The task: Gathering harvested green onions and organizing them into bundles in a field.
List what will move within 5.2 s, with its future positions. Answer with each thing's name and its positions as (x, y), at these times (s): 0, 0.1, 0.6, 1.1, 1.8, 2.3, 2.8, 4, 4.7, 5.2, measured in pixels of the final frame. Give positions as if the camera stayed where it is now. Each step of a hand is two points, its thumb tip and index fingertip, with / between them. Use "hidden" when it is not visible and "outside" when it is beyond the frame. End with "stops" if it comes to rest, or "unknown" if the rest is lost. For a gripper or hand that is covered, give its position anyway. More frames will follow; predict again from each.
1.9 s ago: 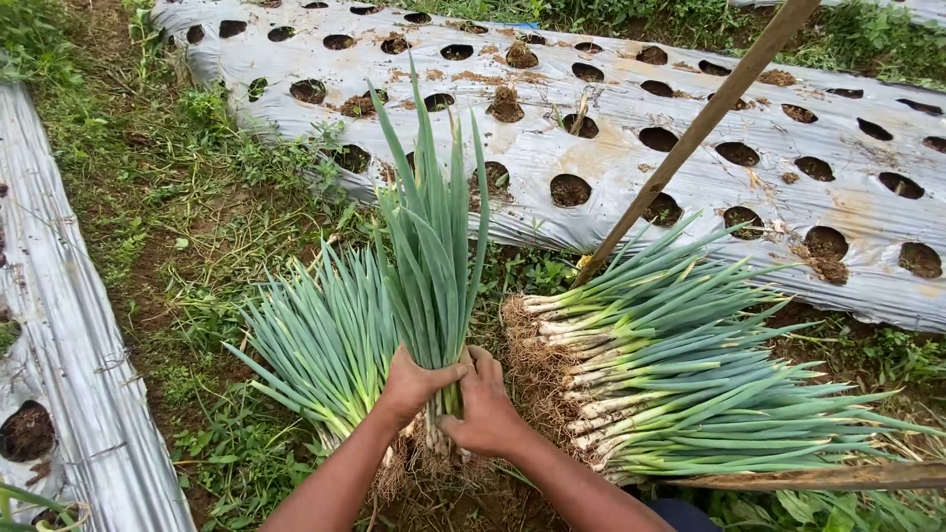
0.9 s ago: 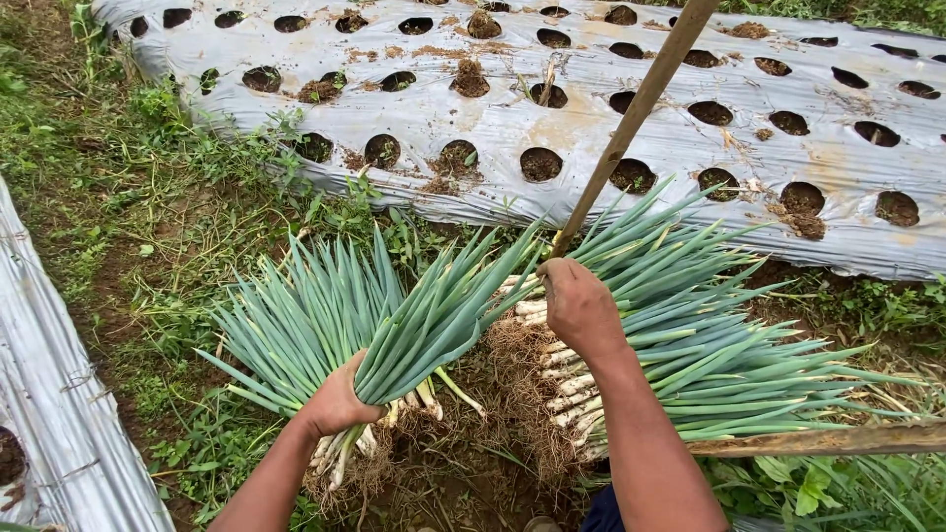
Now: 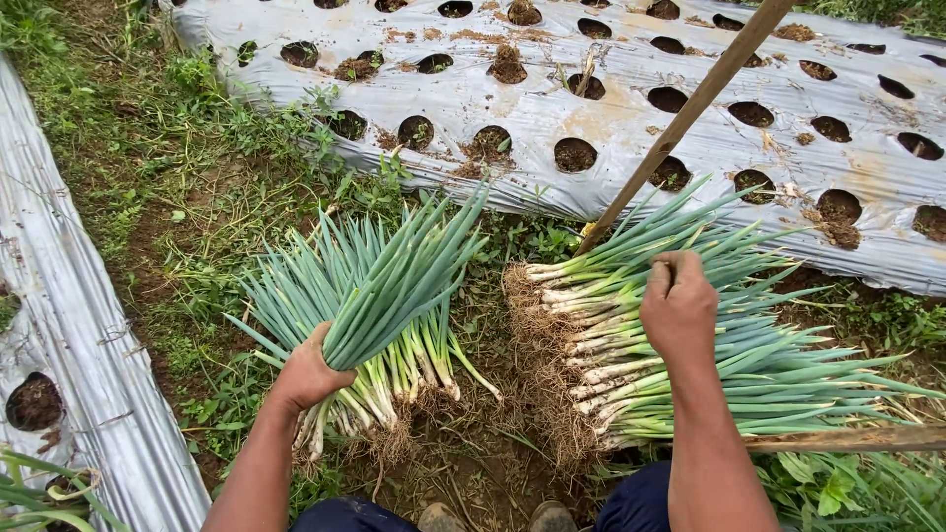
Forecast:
bunch of green onions: (377, 307) (384, 304) (669, 261) (677, 255) (673, 255) (673, 267) (671, 274) (651, 273) stops
left hand: (361, 382)/(347, 336) (372, 381)/(358, 334) (598, 323)/(602, 262) (635, 299)/(638, 240) (619, 304)/(587, 256) (612, 292)/(584, 256) (598, 334)/(596, 277) (589, 383)/(552, 373) (566, 352)/(535, 364) (571, 357)/(553, 372)
right hand: (656, 270)/(652, 266) (559, 364)/(557, 335) (610, 313)/(615, 319) (654, 282)/(667, 266) (613, 275)/(640, 247) (609, 282)/(630, 266) (612, 299)/(633, 287) (664, 317)/(708, 317) (640, 334)/(712, 305) (597, 375)/(598, 373)

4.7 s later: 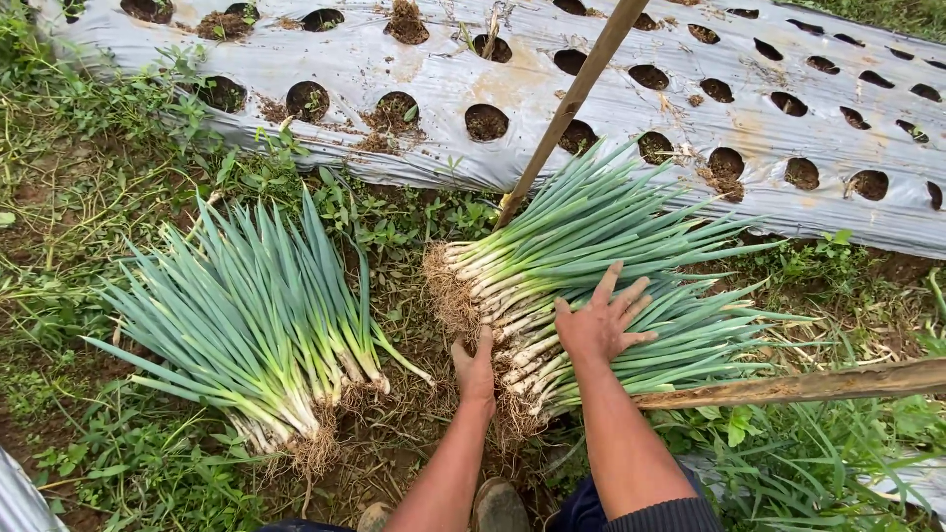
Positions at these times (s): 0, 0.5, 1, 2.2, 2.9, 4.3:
left hand: (491, 326)/(461, 342) (496, 330)/(481, 346) (505, 354)/(483, 352) (498, 337)/(478, 336) (481, 326)/(468, 332) (493, 343)/(474, 327)
right hand: (560, 299)/(624, 263) (523, 343)/(525, 341) (525, 361)/(520, 359) (529, 325)/(532, 324) (519, 304)/(523, 305) (503, 322)/(503, 321)

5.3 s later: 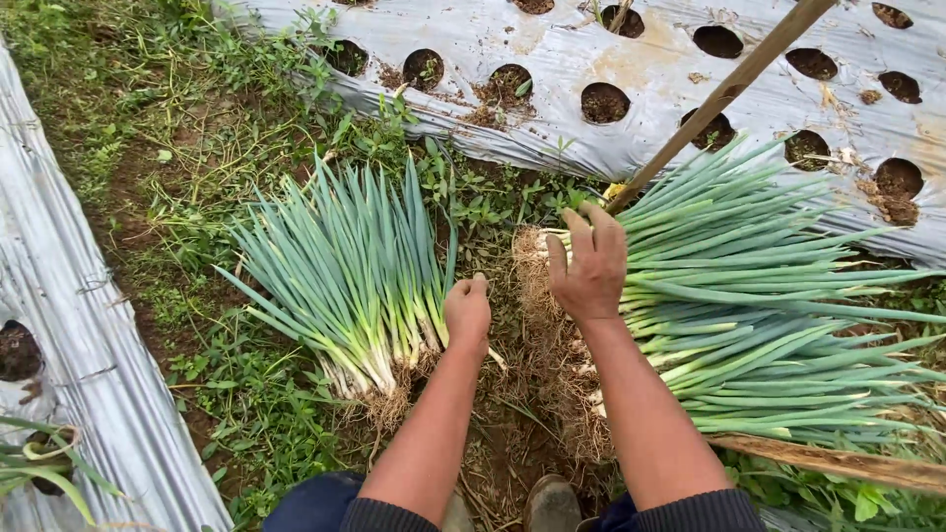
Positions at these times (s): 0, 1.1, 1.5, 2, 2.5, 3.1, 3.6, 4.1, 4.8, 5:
bunch of green onions: hidden (300, 292) (309, 302) (307, 302) (277, 326) (276, 333) (238, 315) (264, 295) (271, 182) (290, 186)
thin wilted onion leaf: hidden hidden hidden hidden hidden hidden hidden hidden (427, 271) (475, 257)
left hand: (478, 279)/(489, 292) (331, 338)/(290, 355) (325, 353)/(302, 372) (341, 360)/(307, 374) (330, 369)/(337, 378) (318, 386)/(330, 380) (288, 369)/(311, 345) (333, 350)/(343, 338) (363, 277)/(383, 255) (347, 274)/(349, 257)
right hand: (553, 234)/(565, 212) (299, 411)/(325, 355) (355, 352)/(373, 331) (339, 368)/(357, 339) (314, 426)/(324, 387) (348, 400)/(368, 354) (353, 347)/(354, 312) (360, 358)/(356, 328) (451, 251)/(461, 260) (507, 240)/(530, 238)

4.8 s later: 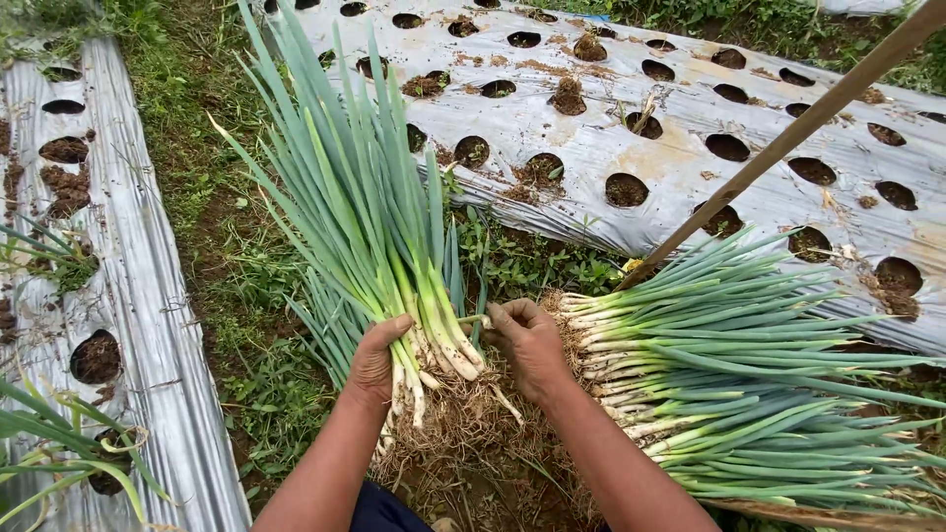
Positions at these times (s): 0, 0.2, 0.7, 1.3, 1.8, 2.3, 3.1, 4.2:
bunch of green onions: (362, 236) (366, 240) (380, 236) (361, 233) (294, 256) (285, 265) (277, 285) (287, 262)
thin wilted onion leaf: (470, 319) (512, 311) hidden hidden hidden hidden hidden hidden
left hand: (422, 317)/(438, 302) (401, 316)/(402, 302) (422, 305)/(409, 283) (450, 307)/(446, 288) (396, 297)/(405, 269) (400, 305)/(413, 278) (405, 307)/(421, 278) (421, 304)/(440, 281)
right hand: (492, 304)/(500, 313) (541, 299)/(560, 299) (472, 356)/(450, 347) (438, 341)/(446, 292) (600, 310)/(547, 263) (544, 310)/(471, 262) (535, 322)/(488, 258) (600, 339)/(572, 263)

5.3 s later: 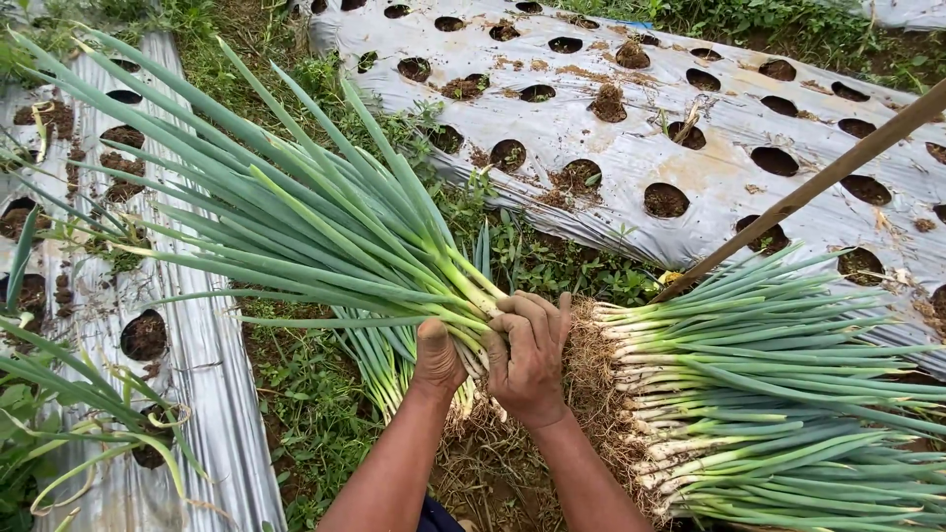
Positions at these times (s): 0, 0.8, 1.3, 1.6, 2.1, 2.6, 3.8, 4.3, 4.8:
bunch of green onions: (347, 248) (334, 248) (361, 237) (364, 235) (370, 240) (366, 244) (349, 265) (494, 247) (707, 334)
left hand: (427, 305)/(463, 273) (456, 301)/(438, 281) (477, 301)/(474, 279) (453, 303)/(470, 281) (456, 316)/(469, 286) (472, 308)/(470, 274) (438, 314)/(439, 273) (526, 377)/(533, 323) (602, 475)/(627, 431)
right hand: (484, 329)/(492, 331) (504, 314)/(491, 324) (488, 316)/(480, 284) (486, 327)/(474, 294) (492, 333)/(483, 286) (494, 337)/(473, 299) (637, 330)/(586, 261) (559, 345)/(550, 267) (604, 413)/(634, 369)

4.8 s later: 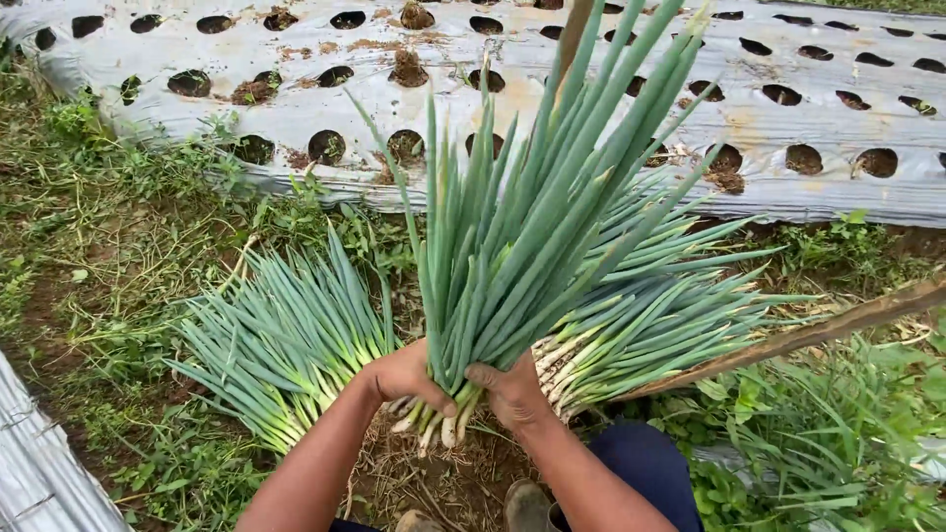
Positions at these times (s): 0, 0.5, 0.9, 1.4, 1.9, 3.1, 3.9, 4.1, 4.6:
bunch of green onions: (503, 259) (653, 256) (647, 277) (651, 278) (639, 290) (602, 301) hidden hidden hidden
left hand: (465, 418)/(480, 370) (586, 322)/(560, 264) (598, 317)/(570, 283) (580, 326)/(575, 270) (568, 326)/(582, 295) (359, 351)/(357, 342) (321, 417)/(276, 439) (331, 416)/(265, 432) (294, 409)/(259, 425)
right hand: (453, 363)/(474, 312) (611, 281)/(614, 281) (601, 310)/(619, 332) (596, 283)/(675, 262) (585, 272)/(606, 257) (426, 323)/(419, 293) (368, 405)/(368, 388) (369, 410)/(367, 394) (372, 395)/(374, 384)

